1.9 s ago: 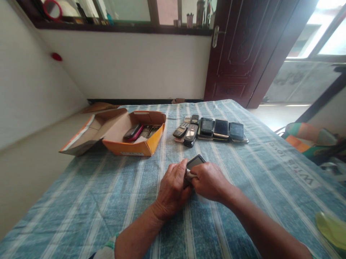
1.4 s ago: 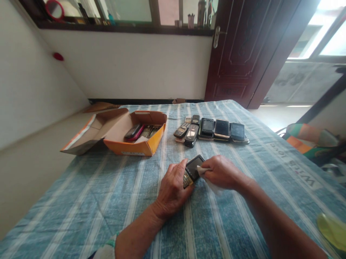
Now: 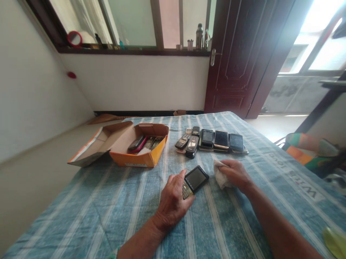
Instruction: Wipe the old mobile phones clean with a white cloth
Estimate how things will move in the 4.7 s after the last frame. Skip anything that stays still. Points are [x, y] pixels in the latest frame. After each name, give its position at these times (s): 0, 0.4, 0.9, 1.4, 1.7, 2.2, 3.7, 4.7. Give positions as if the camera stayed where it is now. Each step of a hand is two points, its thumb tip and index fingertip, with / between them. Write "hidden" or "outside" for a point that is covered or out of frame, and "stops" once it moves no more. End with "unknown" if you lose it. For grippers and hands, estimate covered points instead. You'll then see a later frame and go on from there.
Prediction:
black phone with gold keypad: [193, 182] [183, 176] [174, 169] [173, 164] [173, 165] [174, 166] [176, 166] [181, 170]
left hand: [187, 194]/[187, 171] [180, 185]/[177, 166] [174, 177]/[167, 160] [174, 171]/[168, 157] [174, 171]/[168, 157] [174, 173]/[169, 159] [176, 175]/[169, 159] [178, 186]/[176, 168]

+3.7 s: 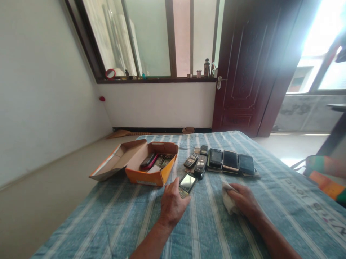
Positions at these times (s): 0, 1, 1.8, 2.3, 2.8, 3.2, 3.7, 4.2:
white cloth: [228, 198] [232, 204] hidden hidden [232, 204] stops
black phone with gold keypad: [186, 186] [189, 191] [189, 196] [188, 195] [184, 192] [186, 188] stops
left hand: [186, 196]/[180, 178] [188, 208]/[186, 188] [189, 215]/[184, 189] [187, 214]/[181, 189] [180, 203]/[178, 187] [163, 174]/[165, 168] [143, 166]/[148, 159] [160, 154]/[157, 148]

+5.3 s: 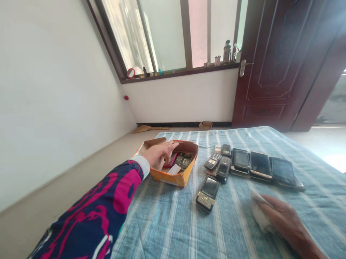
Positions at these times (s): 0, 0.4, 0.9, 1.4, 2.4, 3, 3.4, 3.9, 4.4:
white cloth: [261, 212] [259, 210] [265, 205] [269, 202] [279, 195] [274, 194] [254, 195] [247, 207] [248, 206]
small black keypad phone: [167, 158] [203, 168] [246, 218] [242, 217] [252, 211] [251, 211] [249, 214] [250, 209] [250, 208]
left hand: [169, 162]/[180, 145] [202, 186]/[216, 155] [253, 245]/[255, 198] [231, 215]/[240, 200] [247, 234]/[239, 220] [246, 228]/[240, 218] [246, 226]/[240, 219] [239, 222]/[240, 219] [245, 221]/[241, 217]
right hand: [258, 200]/[252, 196] [258, 199]/[252, 197] [264, 196]/[257, 195] [269, 193]/[263, 192] [282, 190]/[275, 186] [279, 192]/[269, 187] [259, 199]/[250, 197] [252, 221]/[244, 216] [253, 217]/[245, 215]

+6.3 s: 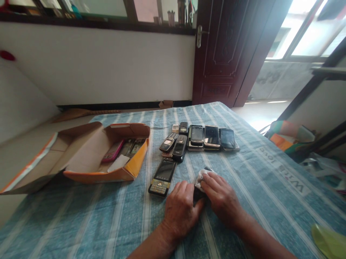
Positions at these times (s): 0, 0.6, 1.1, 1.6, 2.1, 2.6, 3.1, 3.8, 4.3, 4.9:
white cloth: [201, 178] [218, 169] [207, 173] [202, 177] [205, 175] [205, 176] [202, 181] [209, 175] [208, 175] [217, 167]
small black keypad phone: [200, 186] [203, 183] [202, 185] [200, 186] [200, 186] [200, 187] [202, 185] [210, 175] [210, 175] [207, 178]
left hand: [200, 197]/[194, 196] [200, 198]/[195, 195] [198, 198]/[194, 196] [198, 197]/[195, 196] [198, 198]/[194, 196] [199, 198]/[194, 196] [196, 196]/[193, 183] [197, 198]/[195, 184] [198, 195]/[196, 186] [201, 193]/[199, 185]
right hand: [205, 189]/[199, 186] [224, 173]/[214, 172] [214, 180]/[206, 177] [206, 185]/[200, 184] [210, 182]/[204, 182] [210, 182]/[203, 182] [207, 189]/[200, 188] [216, 179]/[208, 180] [211, 182]/[206, 183] [225, 171]/[215, 169]

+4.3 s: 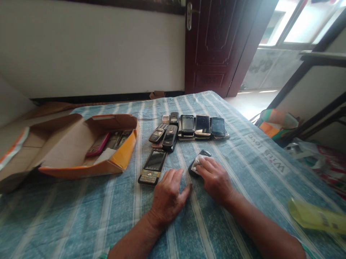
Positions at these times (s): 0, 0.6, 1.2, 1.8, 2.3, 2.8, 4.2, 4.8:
white cloth: [197, 164] [206, 156] [192, 167] [192, 167] [198, 161] [190, 167] [186, 171] [203, 159]
small black keypad phone: [199, 163] [196, 166] [191, 173] [190, 174] [190, 172] [188, 175] [192, 171] [192, 173]
left hand: [187, 183]/[185, 175] [190, 181]/[188, 173] [192, 180]/[188, 176] [190, 180]/[187, 176] [189, 180]/[185, 178] [188, 178]/[186, 175] [184, 179]/[180, 157] [186, 179]/[185, 160]
right hand: [200, 170]/[195, 172] [214, 159]/[204, 157] [196, 173]/[191, 174] [195, 173]/[191, 175] [203, 165]/[196, 166] [195, 177]/[188, 174] [188, 180]/[184, 178] [209, 163]/[198, 157]

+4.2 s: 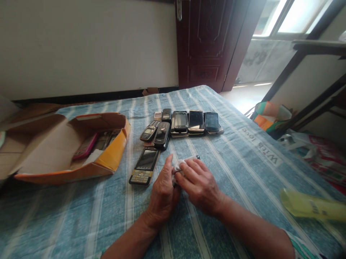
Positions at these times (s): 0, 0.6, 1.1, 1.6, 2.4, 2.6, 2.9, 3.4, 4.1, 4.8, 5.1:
white cloth: [178, 169] [196, 156] [178, 168] [192, 159] [184, 166] [184, 166] [188, 164] [194, 168] [187, 168] [190, 163] [193, 164]
small black keypad phone: [185, 169] [185, 170] [179, 174] [184, 172] [179, 175] [179, 175] [180, 173] [180, 172] [176, 174] [179, 173] [179, 173]
left hand: [177, 177]/[171, 156] [179, 178]/[177, 158] [177, 178]/[174, 157] [175, 180]/[176, 160] [181, 176]/[181, 179] [180, 176]/[180, 180] [178, 175]/[179, 174] [179, 175]/[180, 173] stops
right hand: [180, 179]/[176, 177] [202, 159]/[191, 154] [182, 177]/[176, 174] [198, 161]/[188, 157] [193, 170]/[180, 165] [193, 170]/[180, 166] [194, 169]/[182, 166] [194, 168]/[187, 164] [195, 172]/[182, 164] [198, 166]/[185, 158] [198, 165]/[187, 157]

